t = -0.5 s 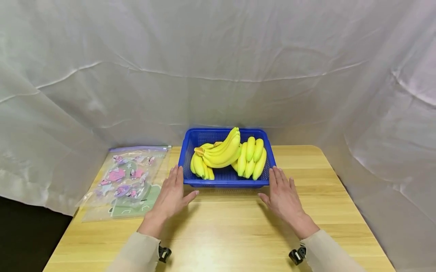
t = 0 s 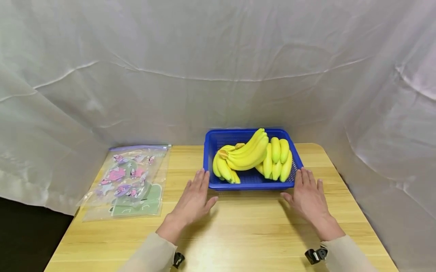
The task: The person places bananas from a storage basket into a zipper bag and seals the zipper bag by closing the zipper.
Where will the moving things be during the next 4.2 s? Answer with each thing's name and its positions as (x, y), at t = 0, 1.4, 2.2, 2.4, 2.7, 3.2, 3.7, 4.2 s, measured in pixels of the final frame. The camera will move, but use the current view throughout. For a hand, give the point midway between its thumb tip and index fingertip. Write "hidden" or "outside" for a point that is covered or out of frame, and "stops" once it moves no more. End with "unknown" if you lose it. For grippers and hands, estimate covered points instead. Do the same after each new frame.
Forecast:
blue plastic basket: (252, 160) (287, 156) stops
clear zipper bag with purple zip and pink cartoons: (125, 178) (125, 178) (125, 178) (125, 178) (125, 178) (125, 178) (128, 177) (137, 177)
bunch of long yellow bananas: (248, 154) (284, 148) stops
bunch of curved yellow bananas: (224, 166) (256, 160) stops
right hand: (291, 182) (317, 178) (299, 179) (284, 177) (262, 176) (250, 179) stops

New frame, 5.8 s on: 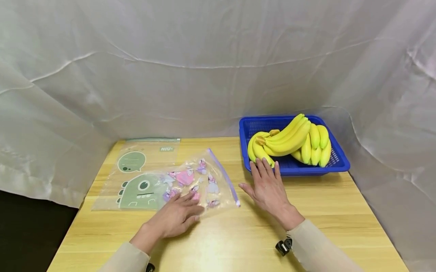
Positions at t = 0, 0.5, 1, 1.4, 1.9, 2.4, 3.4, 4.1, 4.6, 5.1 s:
clear zipper bag with purple zip and pink cartoons: (190, 186) (186, 202) (181, 203) (181, 203) (179, 201) (199, 192) (194, 176) (182, 179) (203, 188) (204, 193)
left hand: (201, 212) (200, 207) (216, 198) (224, 198) (221, 199) (210, 179) (166, 174) (155, 163) (185, 160) (195, 158)
right hand: (248, 173) (244, 178) (236, 195) (236, 201) (234, 201) (230, 187) (214, 187) (218, 177) (236, 171) (241, 176)

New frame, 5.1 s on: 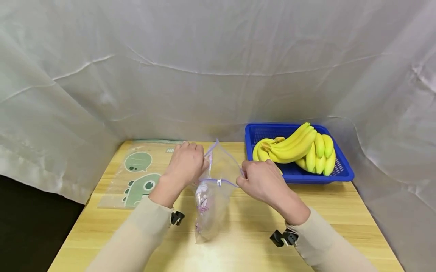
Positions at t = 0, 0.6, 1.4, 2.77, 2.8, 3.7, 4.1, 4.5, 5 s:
left hand: (202, 159) (204, 154) (198, 166) (205, 168) (205, 168) (202, 168) (205, 169) stops
right hand: (248, 179) (249, 183) (257, 175) (260, 176) (260, 176) (259, 178) (252, 177) (260, 164) (281, 154)

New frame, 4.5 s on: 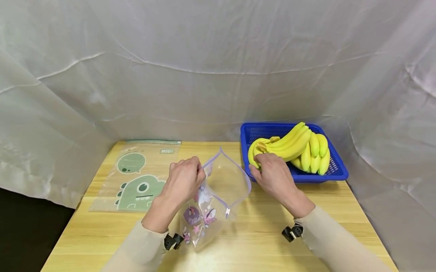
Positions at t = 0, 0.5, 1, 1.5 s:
right hand: (255, 165) (277, 154) (286, 150) (281, 148)

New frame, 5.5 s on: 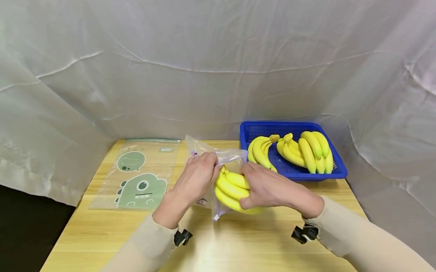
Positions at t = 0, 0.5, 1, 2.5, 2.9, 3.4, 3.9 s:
clear zipper bag with purple zip and pink cartoons: (213, 171) (208, 164) (213, 159) (223, 168) (221, 183) (224, 181) (216, 170)
bunch of long yellow bananas: (236, 192) (239, 186) (236, 182) (227, 176) (219, 187) (220, 186) (216, 181)
left hand: (218, 167) (223, 173) (216, 174) (221, 168) (212, 164) (203, 164) (192, 168)
right hand: (245, 191) (237, 175) (237, 169) (225, 166) (240, 177) (255, 166) (244, 146)

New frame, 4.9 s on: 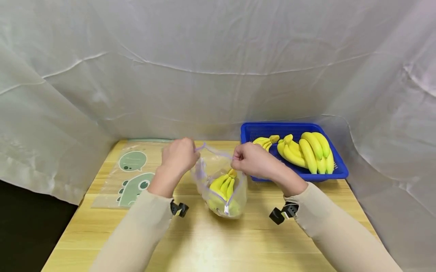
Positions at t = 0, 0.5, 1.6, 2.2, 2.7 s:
left hand: (197, 154) (199, 159) (199, 167) (202, 171) (203, 174)
right hand: (237, 165) (248, 160) (250, 160) (252, 153) (275, 151)

